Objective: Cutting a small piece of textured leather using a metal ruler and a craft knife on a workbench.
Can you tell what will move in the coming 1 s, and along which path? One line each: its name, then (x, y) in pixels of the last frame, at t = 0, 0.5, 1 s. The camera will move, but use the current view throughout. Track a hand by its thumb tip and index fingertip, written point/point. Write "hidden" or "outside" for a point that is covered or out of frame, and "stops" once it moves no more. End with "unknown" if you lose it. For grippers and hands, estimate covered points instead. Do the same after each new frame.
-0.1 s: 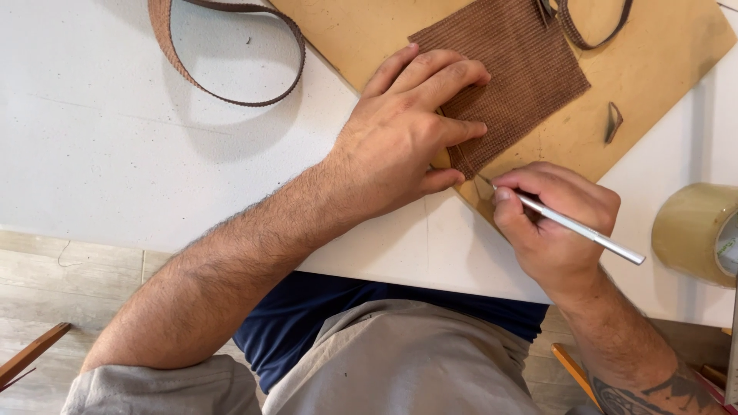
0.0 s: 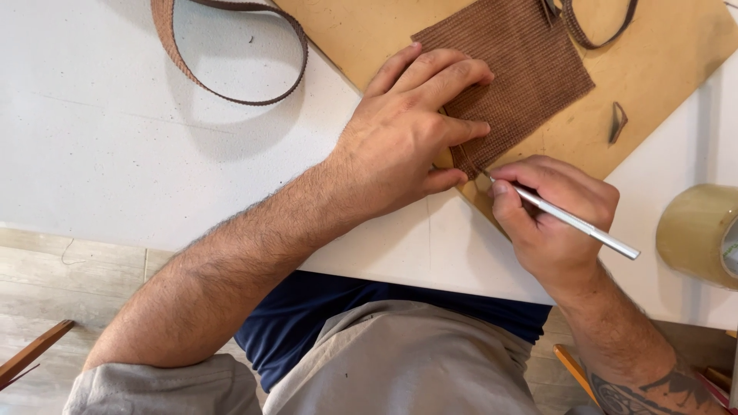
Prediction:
right hand: (503, 170)/(499, 180) (505, 181)/(502, 189) (506, 186)/(503, 192)

